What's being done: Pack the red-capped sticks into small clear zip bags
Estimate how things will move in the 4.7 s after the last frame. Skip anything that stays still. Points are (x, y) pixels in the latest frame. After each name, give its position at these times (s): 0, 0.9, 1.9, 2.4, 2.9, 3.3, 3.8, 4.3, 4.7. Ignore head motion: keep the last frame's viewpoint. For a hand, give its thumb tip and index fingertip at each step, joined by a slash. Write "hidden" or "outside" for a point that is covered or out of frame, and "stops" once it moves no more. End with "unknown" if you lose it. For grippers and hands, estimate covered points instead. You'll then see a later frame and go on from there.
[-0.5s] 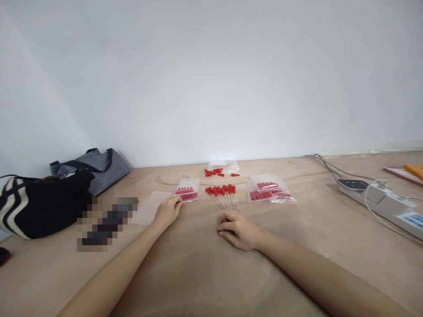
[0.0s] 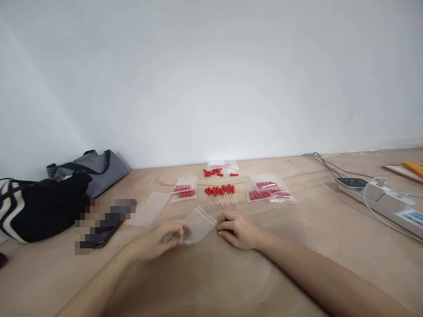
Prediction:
small clear zip bag: (197, 225) (209, 231) (207, 230) (206, 230) (207, 230) (209, 232) (211, 234) stops
red-capped stick: (235, 199) (235, 199) (234, 199) (236, 197) (232, 214) (210, 234) stops
left hand: (183, 239)/(180, 243) (213, 248)/(216, 213) (211, 238)/(213, 217) (211, 239)/(214, 219) (211, 238)/(213, 218) (214, 238)/(214, 217) (200, 250)/(206, 227) stops
right hand: (221, 235)/(217, 234) (230, 251)/(222, 236) (233, 200)/(230, 201) (234, 185)/(235, 187) (240, 201)/(245, 205) (221, 234)/(225, 229) (221, 231)/(224, 235) (231, 186)/(232, 188) (233, 185)/(233, 188)

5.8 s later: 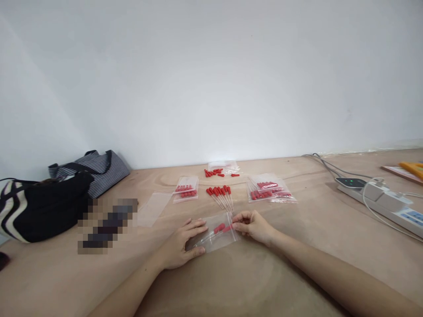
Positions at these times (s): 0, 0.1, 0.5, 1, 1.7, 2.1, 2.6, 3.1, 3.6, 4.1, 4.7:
red-capped stick: (220, 233) (217, 234) (214, 235) stops
red-capped stick: (231, 200) (231, 200) (231, 200) (227, 211) (219, 235) (216, 238) (213, 237) stops
red-capped stick: hidden hidden hidden (227, 201) (227, 201) (227, 201) (227, 201) (236, 202) (238, 220) (217, 241) (215, 241)
right hand: (230, 227)/(234, 225) (228, 230)/(231, 227) (231, 210)/(232, 208) unknown

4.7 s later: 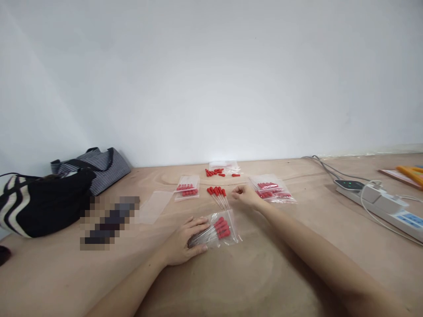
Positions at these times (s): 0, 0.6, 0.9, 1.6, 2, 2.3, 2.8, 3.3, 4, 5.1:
small clear zip bag: (216, 230) (217, 232) (216, 231) (215, 230) (215, 230) (214, 230) (213, 230) (209, 229) (210, 230) (205, 212)
red-capped stick: (227, 201) (234, 199) (241, 209) (223, 217) (223, 215) (212, 225) hidden hidden hidden hidden
left hand: (207, 248)/(212, 226) (207, 249)/(212, 225) (206, 249)/(213, 227) (207, 248)/(214, 228) (206, 247)/(214, 227) (208, 247)/(215, 228) (205, 246)/(203, 209) (205, 246)/(206, 212) (199, 244)/(208, 229) (194, 233)/(199, 232)
right hand: (232, 198)/(231, 199) (237, 184)/(238, 186) (250, 193)/(255, 197) (232, 207)/(237, 211) (229, 212)/(232, 210) (224, 216)/(222, 216) (221, 222)/(221, 217) (217, 213)/(216, 213) (229, 218)/(220, 216) (221, 220)/(221, 223)

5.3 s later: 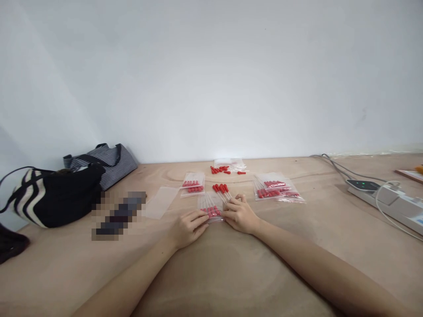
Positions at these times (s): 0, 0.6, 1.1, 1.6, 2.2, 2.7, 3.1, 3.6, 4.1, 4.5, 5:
small clear zip bag: (211, 208) (209, 204) (210, 206) (210, 205) (209, 206) (210, 206) (209, 206) (205, 206) (207, 213) (211, 217) (202, 186)
left hand: (207, 223)/(212, 219) (221, 218)/(224, 219) (200, 225)/(203, 219) (198, 220)/(204, 219) (196, 220)/(201, 220) (203, 219)/(208, 220) (208, 220)/(213, 220) (195, 218)/(198, 218) (200, 211)/(191, 202) (203, 214)/(201, 206) (197, 182)/(194, 178)
right hand: (223, 214)/(221, 216) (221, 213)/(223, 216) (223, 213)/(225, 217) (223, 213)/(222, 215) (221, 215)/(220, 217) (217, 217)/(216, 218) (215, 218)/(216, 221) (219, 213)/(217, 218) (217, 211)/(219, 209) (225, 199)/(217, 193) (233, 198)/(224, 194)

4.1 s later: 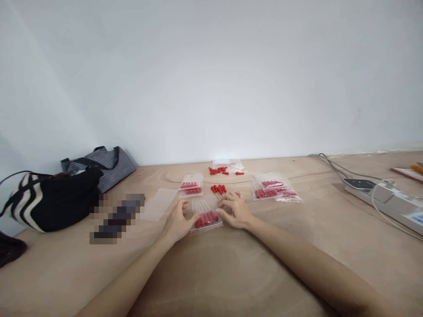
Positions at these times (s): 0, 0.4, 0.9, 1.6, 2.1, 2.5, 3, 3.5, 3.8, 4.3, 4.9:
small clear zip bag: (206, 215) (210, 219) (201, 187) (207, 187) stops
small clear zip bag: (159, 205) (159, 205) (159, 205) (185, 225) (208, 223) (210, 227) (210, 226) (216, 230) (217, 229) (218, 228) (221, 227)
red-capped stick: hidden hidden hidden (236, 195) (238, 195) (231, 195) (242, 195) (249, 208) (244, 212) (237, 226) (235, 227)
left hand: (199, 213)/(190, 203) (201, 216)/(200, 207) (196, 184)/(192, 179) (186, 250)/(194, 226) (220, 239)/(218, 210) (223, 241)/(223, 214) (224, 242)/(224, 215) (228, 247)/(229, 216) (230, 246)/(229, 214) (219, 246)/(222, 228) (222, 243)/(225, 224)
right hand: (216, 212)/(218, 210) (224, 200)/(215, 194) (232, 200)/(223, 195) (228, 201)/(224, 205) (236, 197)/(231, 195) (222, 194)/(225, 193) (238, 190)/(239, 182) (250, 202)/(253, 196) (245, 207)/(246, 207) (246, 225)/(249, 219) (243, 226)/(242, 225)

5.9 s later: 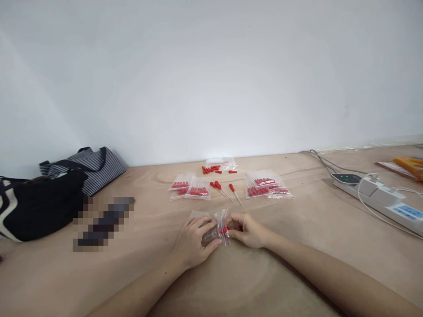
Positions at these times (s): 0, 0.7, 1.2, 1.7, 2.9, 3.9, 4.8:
red-capped stick: (237, 196) (237, 196) (235, 195) (241, 186) (216, 229) (213, 231) (212, 231)
red-capped stick: (223, 192) (223, 192) (223, 192) (223, 192) (223, 192) (226, 188) (230, 217)
left hand: (220, 241)/(219, 226) (205, 245)/(213, 230) (204, 246)/(212, 231) (204, 245)/(212, 230) (205, 243)/(210, 219) stops
right hand: (226, 234)/(225, 232) (232, 216)/(231, 222) (228, 191)/(229, 187) (238, 181)/(238, 183) (224, 224)/(224, 226) (218, 185)/(219, 183) (239, 205)/(240, 207)

